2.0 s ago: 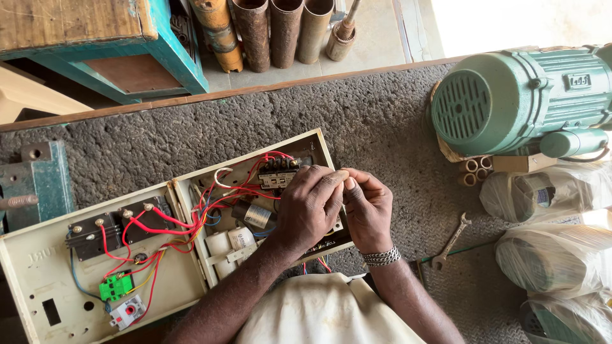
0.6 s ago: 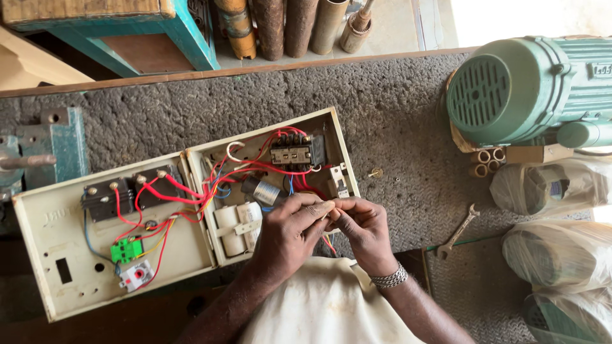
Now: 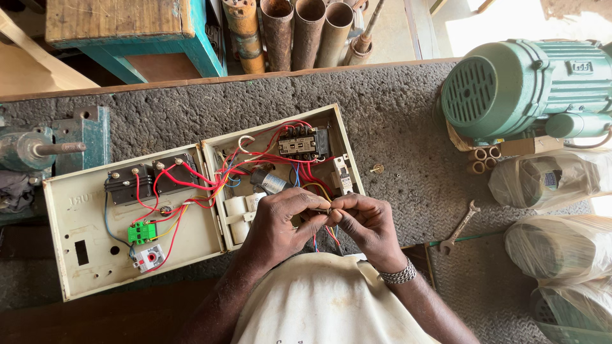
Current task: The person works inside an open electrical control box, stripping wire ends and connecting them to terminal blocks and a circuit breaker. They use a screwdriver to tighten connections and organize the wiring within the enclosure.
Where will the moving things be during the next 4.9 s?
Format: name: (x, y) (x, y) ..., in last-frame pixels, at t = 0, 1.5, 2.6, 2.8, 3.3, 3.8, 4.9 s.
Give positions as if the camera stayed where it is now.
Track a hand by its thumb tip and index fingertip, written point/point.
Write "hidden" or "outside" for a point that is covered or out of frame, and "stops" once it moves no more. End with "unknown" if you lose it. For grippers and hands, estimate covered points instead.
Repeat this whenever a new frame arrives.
left hand: (325, 218)/(325, 205) (331, 224)/(327, 211) (327, 225)/(330, 213) (325, 224)/(327, 213) (325, 221)/(326, 210) (309, 203)/(308, 193) (298, 169)/(301, 163)
right hand: (336, 216)/(330, 209) (342, 214)/(336, 211) (340, 217)/(332, 215) (342, 216)/(336, 215) (342, 217)/(340, 215) (359, 144)/(357, 142) (344, 172)/(340, 165)

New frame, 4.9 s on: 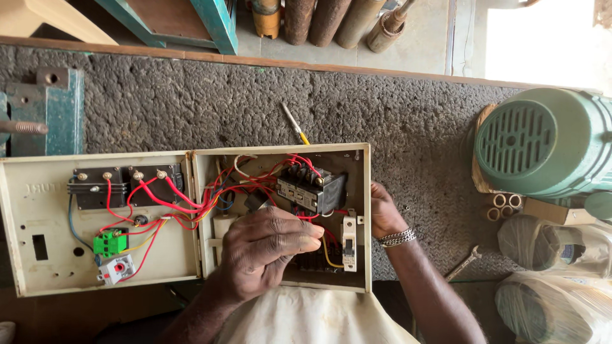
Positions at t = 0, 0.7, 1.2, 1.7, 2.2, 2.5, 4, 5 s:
open cream metal control box: (196, 218) (196, 222) (190, 224) (182, 223) (178, 231) (184, 230) (156, 265) (164, 248)
black and grey contactor block: (311, 189) (311, 189) (320, 192) (320, 175) (321, 185) (325, 192) (332, 193) (326, 181)
left hand: (306, 246)/(312, 243) (295, 232)/(304, 225) (311, 221)/(318, 225) (317, 207)/(327, 211) (315, 223)/(322, 224) (319, 227)/(325, 229) (327, 207)/(328, 204) (321, 254)/(326, 254)
right hand: (352, 197)/(350, 188) (362, 194)/(356, 192) (369, 191)/(355, 192) (382, 187)/(362, 188) (382, 193)/(361, 194) (382, 194)/(356, 201) (376, 195)/(354, 193) (386, 188)/(360, 190)

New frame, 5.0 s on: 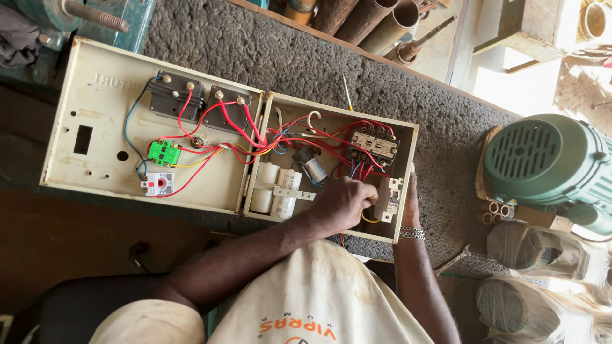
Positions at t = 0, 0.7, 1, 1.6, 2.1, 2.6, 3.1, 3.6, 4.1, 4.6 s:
left hand: (369, 203)/(373, 204) (374, 187)/(375, 188) (361, 206)/(365, 207) (371, 214)/(374, 212) (359, 213)/(361, 209) (360, 209)/(363, 204) (355, 206)/(358, 203) (354, 213)/(355, 209) (359, 210)/(357, 203) (380, 210)/(380, 200)

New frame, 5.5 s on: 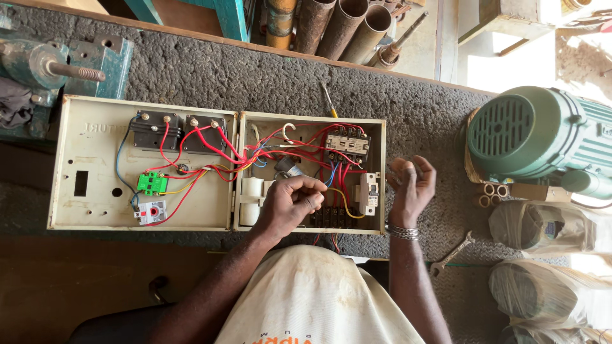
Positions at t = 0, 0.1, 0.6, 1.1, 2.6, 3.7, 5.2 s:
green-handled screwdriver with yellow shaft: (334, 113) (334, 113) (334, 113) (334, 113) (505, 137) (448, 134) (387, 91)
left hand: (320, 197)/(323, 190) (314, 193)/(320, 188) (356, 178)/(358, 173) (368, 159)/(358, 163) (361, 157)/(357, 161) (365, 161)/(347, 161) (361, 165)/(346, 169)
right hand: (410, 168)/(413, 162) (413, 169)/(415, 163) (389, 192)/(389, 179) (371, 195)/(376, 185) (528, 179)/(540, 176) (550, 208)/(514, 173) (526, 190)/(448, 204)

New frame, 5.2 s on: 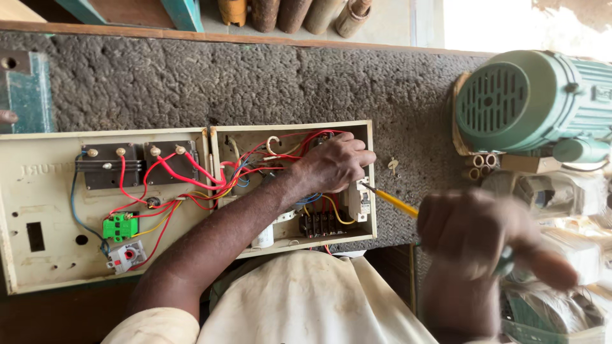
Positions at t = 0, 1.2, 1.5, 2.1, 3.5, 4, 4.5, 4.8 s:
green-handled screwdriver with yellow shaft: (411, 210) (451, 218) (455, 217) (474, 152) (418, 240) stops
left hand: (356, 171)/(341, 178) (362, 179)/(356, 176) (350, 202)/(353, 197) (322, 220)/(330, 213) (306, 212)/(342, 186) (322, 228)/(346, 188) (327, 222)/(334, 185) (341, 229)/(341, 217)
right hand: (589, 329)/(482, 311) (459, 239)/(521, 236) (472, 235)/(542, 236) (471, 170)/(488, 150) (336, 239)/(339, 233) (338, 233)/(342, 225) (338, 232)/(339, 226) (350, 226)/(341, 224)

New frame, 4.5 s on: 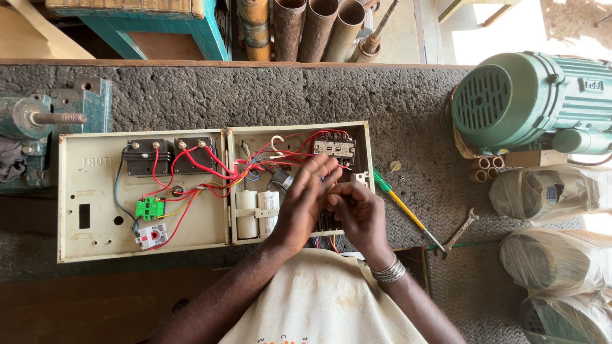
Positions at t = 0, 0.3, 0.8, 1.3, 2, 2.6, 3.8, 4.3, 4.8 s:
open cream metal control box: (228, 187) (228, 187) (228, 187) (228, 187) (228, 187) (228, 187) (232, 187) (234, 189) (245, 190)
left hand: (315, 181)/(324, 158) (332, 196)/(332, 186) (331, 197)/(331, 190) (333, 203)/(328, 196) (328, 203)/(326, 199) (329, 206)/(328, 200) (347, 203)/(340, 202) (324, 237)/(321, 232) (318, 239)/(315, 233)
right hand: (330, 198)/(330, 194) (340, 194)/(334, 195) (340, 199)/(334, 194) (338, 202)/(334, 197) (338, 204)/(333, 197) (337, 203)/(333, 198) (373, 178)/(368, 164) (379, 177)/(362, 165) (388, 162)/(370, 174)

